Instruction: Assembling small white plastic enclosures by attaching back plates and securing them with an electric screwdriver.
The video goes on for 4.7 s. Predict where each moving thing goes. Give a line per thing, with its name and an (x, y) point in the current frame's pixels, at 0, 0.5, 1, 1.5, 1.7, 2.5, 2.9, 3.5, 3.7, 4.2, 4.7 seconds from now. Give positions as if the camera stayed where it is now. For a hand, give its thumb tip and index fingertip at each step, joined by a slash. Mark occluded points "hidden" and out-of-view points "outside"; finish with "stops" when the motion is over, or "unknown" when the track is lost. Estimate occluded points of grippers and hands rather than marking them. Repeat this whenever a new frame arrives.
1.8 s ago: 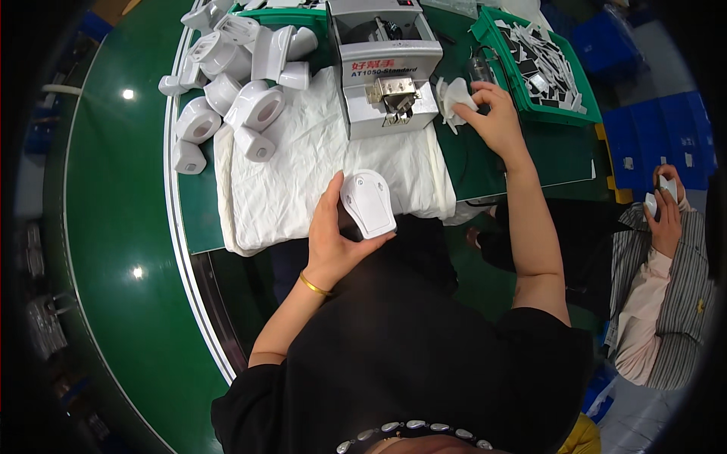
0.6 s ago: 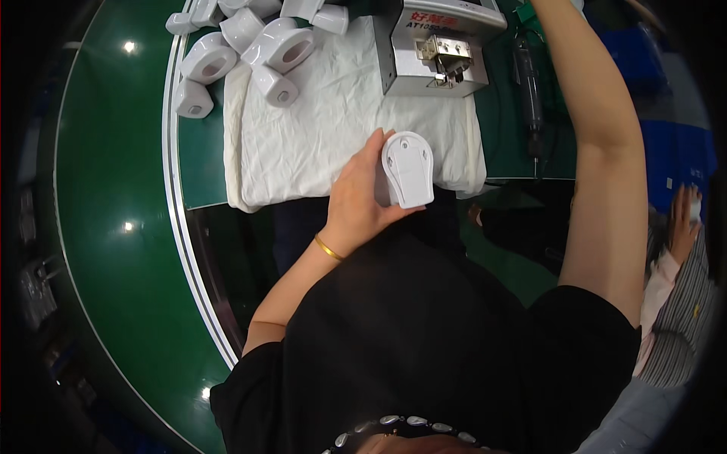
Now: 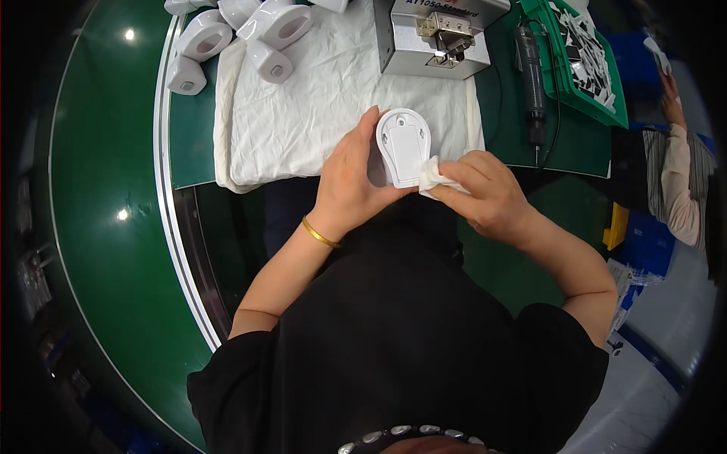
white plastic enclosure: (402, 148) (404, 151) (407, 150) (407, 154) (410, 154) (410, 154) (404, 151) (376, 86) (361, 65) hidden outside
small white wiping cloth: (435, 177) (421, 180) (436, 175) (435, 184) (435, 184) (450, 171) (439, 106) (437, 97) (437, 95) (435, 88) (435, 88)
left hand: (405, 181)/(374, 106) (408, 180)/(380, 107) (406, 183)/(383, 109) (411, 182)/(381, 110) (406, 182)/(383, 110) (407, 183)/(380, 108) (410, 181)/(378, 104) (359, 109)/(293, 19) (308, 95)/(323, 22) outside outside
right hand: (445, 197)/(433, 187) (437, 200)/(427, 191) (427, 194)/(429, 183) (422, 200)/(424, 188) (423, 196)/(426, 191) (437, 156)/(443, 150) (428, 111)/(424, 102) (388, 142)/(405, 78) (365, 117)/(377, 45) (589, 92)/(615, 62) (561, 114)/(577, 99)

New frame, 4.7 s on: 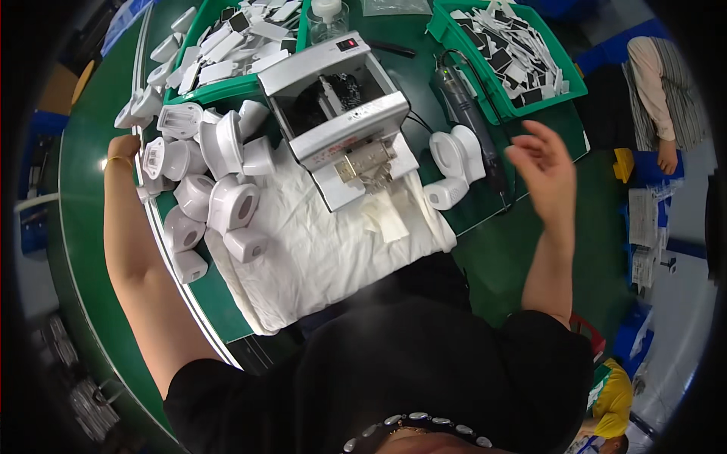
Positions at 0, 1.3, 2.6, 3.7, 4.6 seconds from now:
white plastic enclosure: (454, 165) (397, 256) (402, 255) stops
black electric screwdriver: (468, 119) (468, 119) (493, 121) (511, 268) (516, 189)
left hand: (109, 157)/(108, 157) (410, 291)/(380, 228) (414, 283)/(409, 258) stops
right hand: (503, 150)/(514, 119) (421, 269)/(394, 222) (529, 174)/(552, 25) (441, 302)/(454, 221) (454, 228)/(453, 198)

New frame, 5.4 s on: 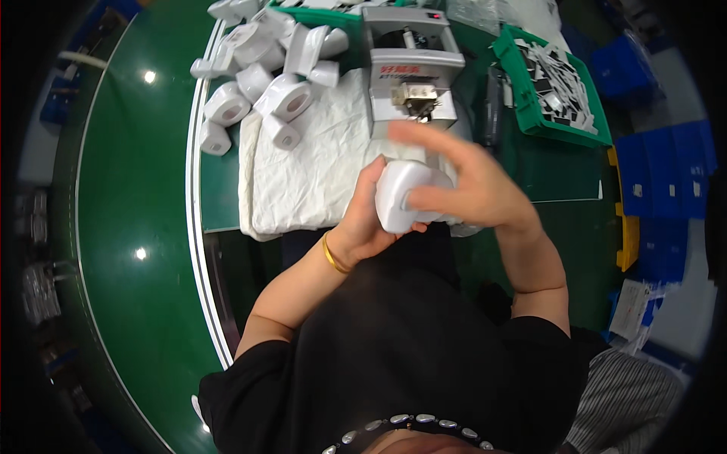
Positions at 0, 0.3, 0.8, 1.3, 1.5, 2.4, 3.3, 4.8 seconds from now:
white plastic enclosure: (409, 195) (415, 182) outside (502, 6) (504, 9) (508, 23) stops
white plastic enclosure: (308, 53) (308, 53) (308, 53) (308, 53) (308, 53) (285, 59) (395, 181) (380, 184)
left hand: (377, 154)/(428, 173) (395, 146)/(431, 161) (414, 147)/(433, 150) (302, 131)/(296, 110) (289, 103)/(272, 83) (274, 58)/(243, 44) (393, 231)/(365, 151) (395, 228)/(366, 143)
right hand: (410, 194)/(397, 136) (422, 192)/(406, 149) outside (506, 5)/(514, 16) (512, 7)/(521, 18) (506, 37)/(509, 17) (427, 158)/(394, 182) (536, 141)/(546, 142)

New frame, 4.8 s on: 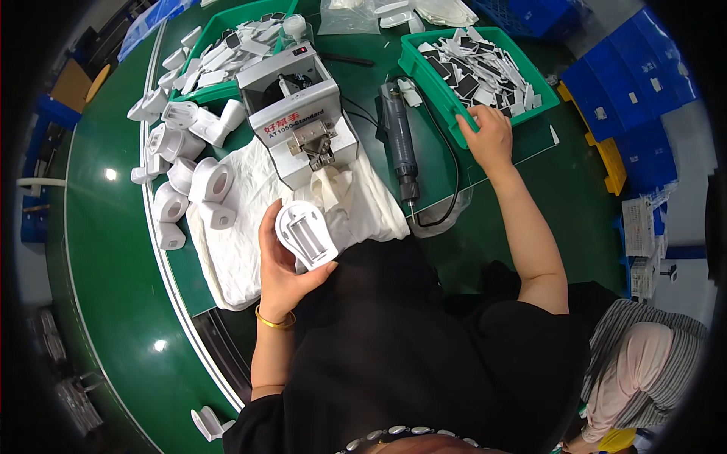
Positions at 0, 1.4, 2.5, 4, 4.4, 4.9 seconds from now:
white plastic enclosure: (306, 234) (297, 247) (301, 255) (330, 229) (334, 245) (332, 238)
white back plate with black pad: hidden (416, 147) (309, 256) (333, 235) (340, 250) (335, 245)
white plastic enclosure: (210, 423) (210, 423) (210, 423) (180, 372) (171, 170) (216, 139)
left hand: (334, 268)/(282, 201) (325, 278)/(274, 215) (328, 287)/(284, 222) (175, 365)/(164, 365) (167, 162)/(164, 158) (341, 273)/(293, 210)
right hand: (459, 119)/(470, 115) (430, 151)/(420, 146) (319, 257)/(298, 233) (334, 229)/(315, 186) (335, 240)/(321, 188) (335, 235)/(332, 184)

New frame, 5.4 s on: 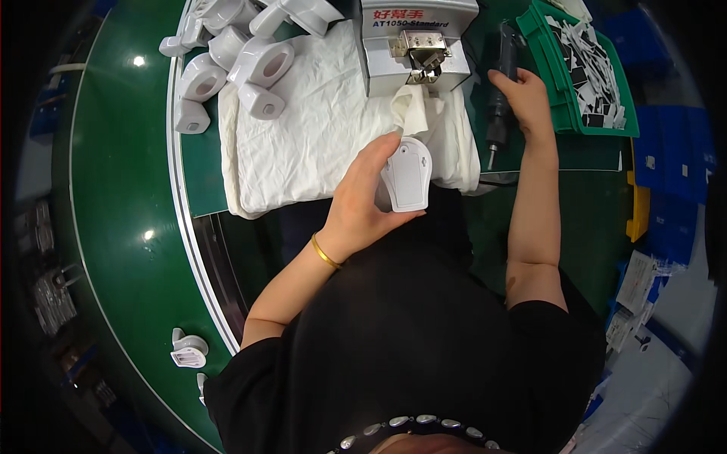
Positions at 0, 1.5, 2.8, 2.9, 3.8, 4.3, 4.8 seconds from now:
black electric screwdriver: (502, 91) (578, 94) (488, 129) (478, 131) (491, 94) (519, 68) (518, 72)
white plastic enclosure: (406, 175) (417, 177) (426, 178) (427, 178) (423, 175) (405, 181) (387, 178)
white back plate with black pad: (408, 182) (413, 185) (416, 184) (416, 184) (414, 183) (407, 191) (392, 187)
left hand: (415, 212)/(399, 139) (414, 209)/(420, 169) (421, 210)/(423, 169) (421, 210)/(423, 169) (419, 208)/(422, 167) (411, 218)/(413, 171) (402, 214)/(398, 165)
right hand: (490, 75)/(506, 77) (574, 89)/outside (465, 145)/(481, 33) (453, 147)/(468, 41) (444, 110)/(466, 34) (505, 44)/(517, 45) outside

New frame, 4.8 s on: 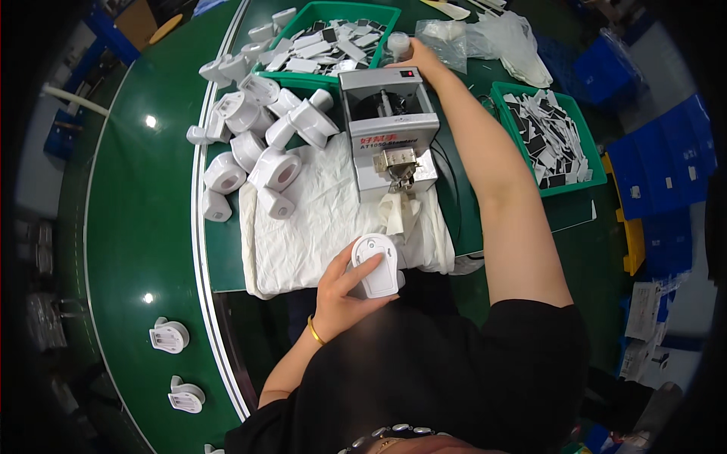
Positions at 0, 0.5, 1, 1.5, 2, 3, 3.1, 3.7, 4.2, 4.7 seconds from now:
white plastic enclosure: (376, 266) (369, 268) (366, 260) (360, 251) (154, 138) (190, 143) (190, 143) hidden hidden hidden
white back plate with black pad: (378, 274) (368, 275) (358, 272) hidden hidden hidden hidden hidden hidden hidden
clear bottle with white cap: (396, 49) (452, 123) (445, 123) stops
white plastic enclosure: (169, 335) (169, 335) (169, 335) (169, 335) (169, 335) (169, 335) (169, 335) (161, 285) (177, 295) (282, 265)
left hand: (389, 294)/(381, 256) (379, 299)/(356, 250) (378, 298)/(308, 245) (340, 280)/(295, 240) (164, 165)/(147, 156) (157, 201)/(150, 178) (148, 290)/(131, 262) (168, 298)/(149, 269) (168, 286)/(160, 275) (278, 241)/(274, 207)
right hand: (385, 69)/(400, 44) (444, 138)/(449, 106) (394, 291)/(385, 245) (371, 288)/(371, 246) (323, 274)/(315, 226) (344, 245)/(341, 230) (343, 247)/(339, 234) (505, 161)/(505, 152) (532, 133)/(539, 133) (532, 141)/(533, 124)

